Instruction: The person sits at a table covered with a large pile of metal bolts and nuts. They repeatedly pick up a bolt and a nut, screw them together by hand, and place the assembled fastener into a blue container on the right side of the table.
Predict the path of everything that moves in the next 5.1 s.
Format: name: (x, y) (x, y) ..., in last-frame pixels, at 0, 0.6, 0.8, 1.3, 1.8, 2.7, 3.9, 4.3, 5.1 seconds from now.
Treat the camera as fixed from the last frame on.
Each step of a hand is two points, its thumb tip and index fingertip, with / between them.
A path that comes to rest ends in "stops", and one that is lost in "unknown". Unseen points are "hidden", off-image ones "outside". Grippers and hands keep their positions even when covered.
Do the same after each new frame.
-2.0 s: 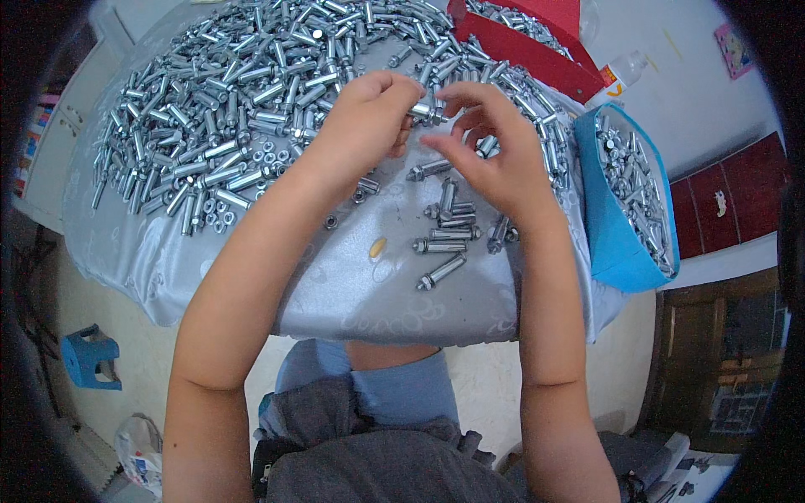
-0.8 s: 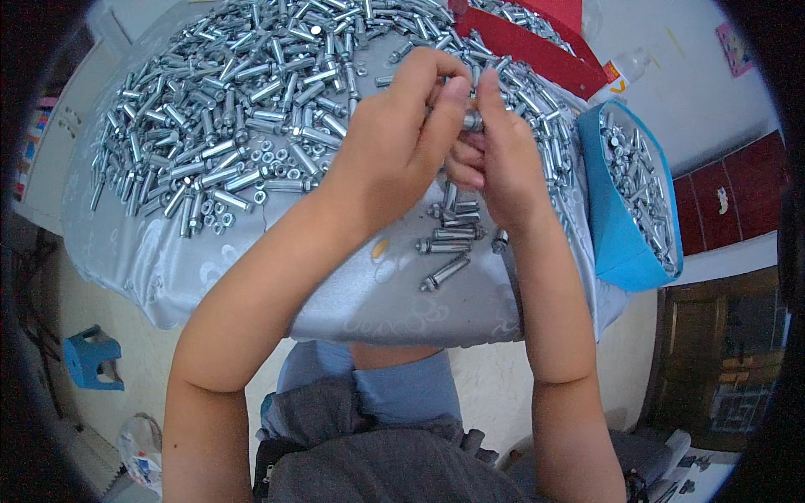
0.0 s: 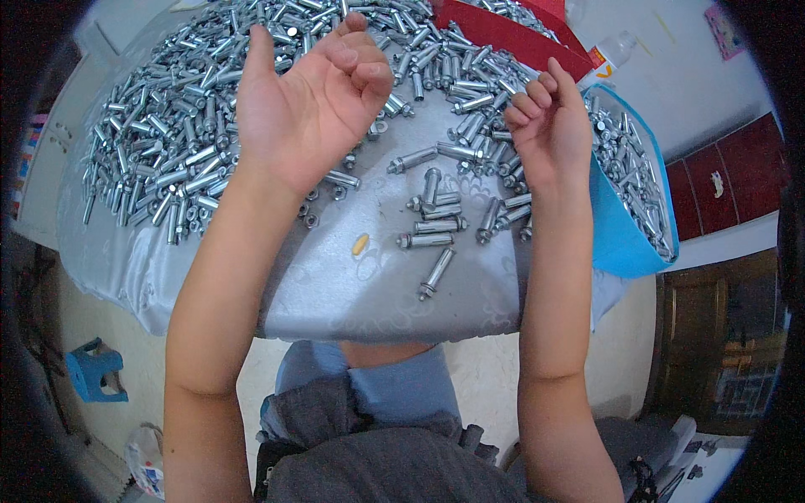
silver expansion bolt with nut: (436, 273) (436, 273) (436, 273) (438, 271) (454, 176) (445, 184) stops
silver metal sleeve: hidden hidden hidden hidden hidden (416, 89) (552, 66) (560, 71) (604, 93)
left hand: (271, 18)/(363, 15) outside/(392, 52) (464, 271)/(404, 237) (429, 290)/(405, 266) (432, 195)/(406, 193) (278, 56)/(291, 47) (365, 103)/(365, 93) (368, 108)/(368, 97) (362, 112)/(368, 101)
right hand: (555, 62)/(553, 88) (559, 62)/(552, 82) (574, 68)/(568, 88) (580, 69)/(571, 86) (509, 62)/(498, 72) (422, 112)/(424, 109) (573, 68)/(568, 60) (579, 72)/(579, 62) (623, 94)/(618, 83)

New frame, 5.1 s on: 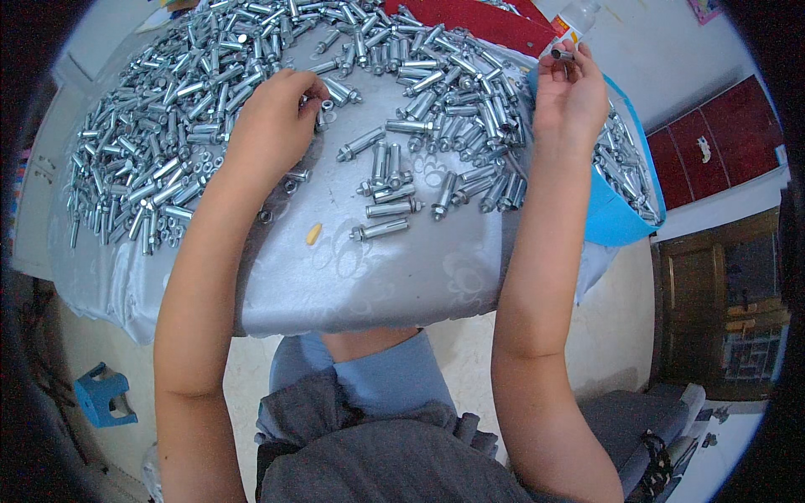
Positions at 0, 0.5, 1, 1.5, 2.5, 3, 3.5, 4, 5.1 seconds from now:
silver metal sleeve: (562, 54) (564, 58) (562, 60) (548, 60) (513, 58) (513, 58) (514, 61) (513, 61) (493, 72)
left hand: (311, 106)/(317, 94) (309, 101)/(317, 92) (309, 103)/(314, 87) (290, 104)/(296, 77) (235, 87)/(203, 43) (140, 83)/(127, 76) (124, 108)/(106, 94) (125, 108)/(113, 97) (162, 79)/(164, 68)
right hand: (582, 53)/(577, 42) (585, 54)/(582, 43) (580, 52)/(579, 41) (565, 49)/(565, 39) (525, 42)/(524, 33) (525, 40)/(524, 30) (525, 43)/(524, 34) (521, 42)/(522, 34) (502, 51)/(499, 43)

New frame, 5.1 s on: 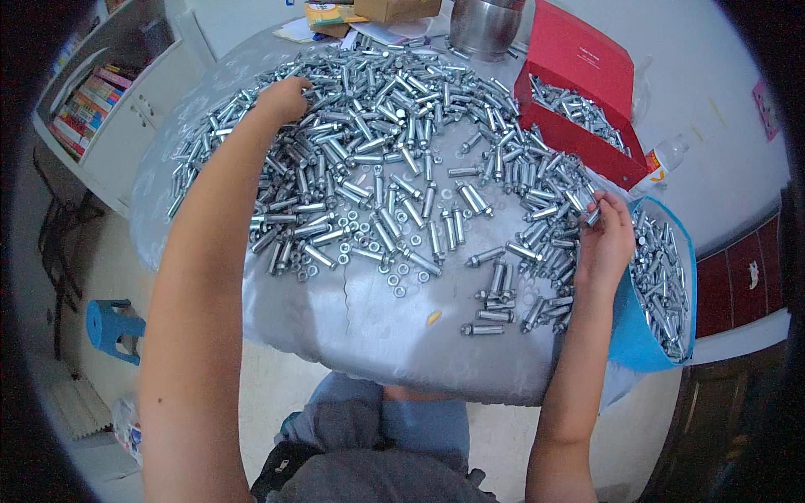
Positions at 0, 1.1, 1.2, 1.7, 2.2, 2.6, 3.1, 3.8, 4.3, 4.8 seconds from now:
silver metal sleeve: (594, 218) (546, 205) (542, 206) (527, 202) (514, 203) (499, 210) (479, 195) (448, 173) (450, 185) (451, 193)
bare threaded bolt: hidden (437, 97) (478, 154) (512, 207) (502, 205) (497, 211) (479, 194) (451, 171) (455, 183) (456, 191)
left hand: (303, 102)/(306, 91) (426, 86)/(430, 99) (461, 124)/(477, 138) (515, 212)/(508, 220) (500, 196)/(495, 215) (500, 185)/(494, 204) (471, 152)/(466, 180) (455, 154)/(453, 173) (466, 165)/(460, 181) (465, 171)/(459, 186)
right hand: (605, 201)/(605, 193) (565, 192)/(562, 173) (562, 195)/(558, 175) (550, 197)/(550, 177) (537, 200)/(542, 181) (516, 211)/(526, 186) (498, 228)/(503, 209) (472, 233)/(471, 218) (476, 232)/(480, 218) (482, 224)/(488, 214)

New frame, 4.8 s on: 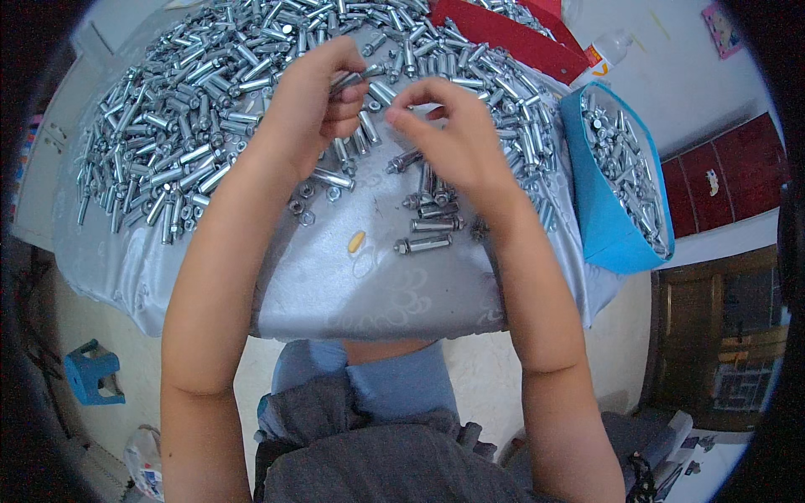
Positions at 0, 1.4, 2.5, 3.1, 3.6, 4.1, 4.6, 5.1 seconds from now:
silver metal sleeve: (346, 83) (294, 35) (300, 62) (312, 54) (339, 74) (369, 101) (360, 90) (352, 80)
bare threaded bolt: (352, 79) (298, 32) (302, 58) (314, 50) (342, 72) (373, 99) (364, 87) (356, 77)
small flat washer: hidden hidden hidden (386, 125) (395, 85) (393, 93) hidden hidden
left hand: (359, 53)/(355, 73) (307, 4)/(311, 34) (309, 31)/(318, 42) (323, 31)/(331, 46) (385, 73)/(385, 105) (386, 67)/(391, 96) (401, 42)/(384, 79) (344, 18)/(349, 41)
right hand: (396, 117)/(402, 106) (448, 81)/(442, 65) (353, 106)/(363, 103) (392, 127)/(409, 120) (402, 90)/(399, 86) (401, 93)/(403, 85) (389, 92)/(388, 65) (421, 97)/(421, 88)

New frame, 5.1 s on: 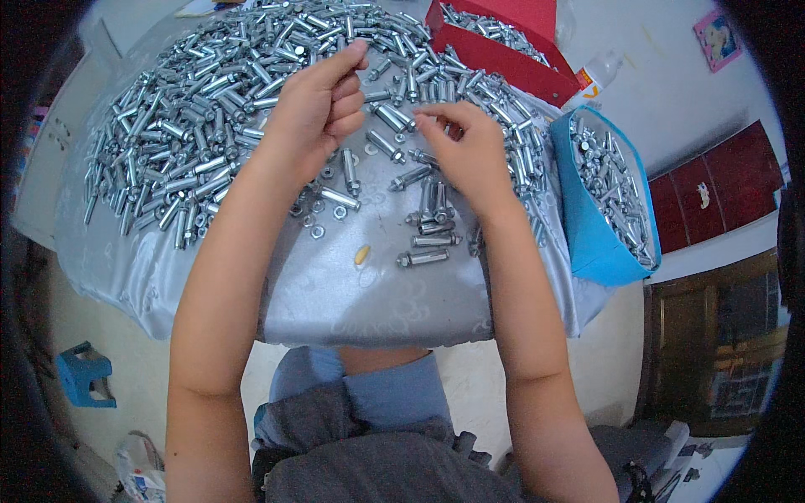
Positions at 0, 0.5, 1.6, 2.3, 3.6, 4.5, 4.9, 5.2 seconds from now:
silver metal sleeve: (363, 107) (356, 97) (380, 133) (376, 117) (387, 122) (434, 163) stops
bare threaded bolt: (367, 104) (360, 93) (384, 131) (380, 117) (390, 123) (431, 162) stops
small hex nut: hidden (400, 137) (398, 127) (390, 117) (397, 127) (419, 153) stops
left hand: (358, 47)/(361, 69) (369, 77)/(378, 94) (407, 113)/(401, 124) (382, 76)/(379, 114) (394, 81)/(396, 109) (439, 249)/(413, 258) (287, 52)/(330, 58) (276, 60)/(314, 63)
right hand: (424, 123)/(424, 114) (401, 146)/(416, 139) (413, 122)/(399, 118) (403, 128)/(404, 120) (399, 137)/(403, 138) (525, 81)/(502, 107) (510, 86)/(499, 106) (509, 86)/(500, 107)

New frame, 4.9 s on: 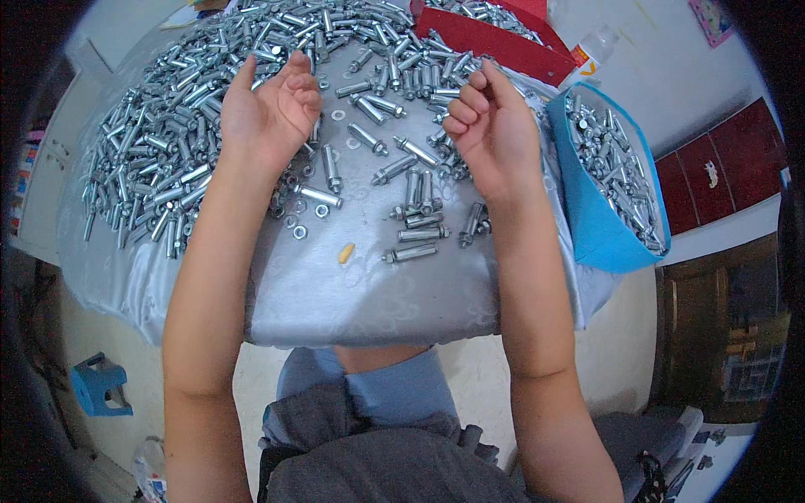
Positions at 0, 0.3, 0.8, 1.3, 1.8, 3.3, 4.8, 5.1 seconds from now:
left hand: (259, 54)/(301, 55) (250, 63)/(286, 62) (226, 75)/(253, 68) (260, 61)/(294, 73) (351, 92)/(340, 86) (348, 104)/(338, 97) (198, 61)/(200, 61) (206, 53)/(212, 46)
right hand: (491, 64)/(481, 86) (490, 64)/(483, 87) (484, 67)/(476, 90) (479, 78)/(468, 99) (424, 102)/(429, 104) (392, 96)/(401, 92) (420, 107)/(424, 96) (415, 97)/(420, 88)

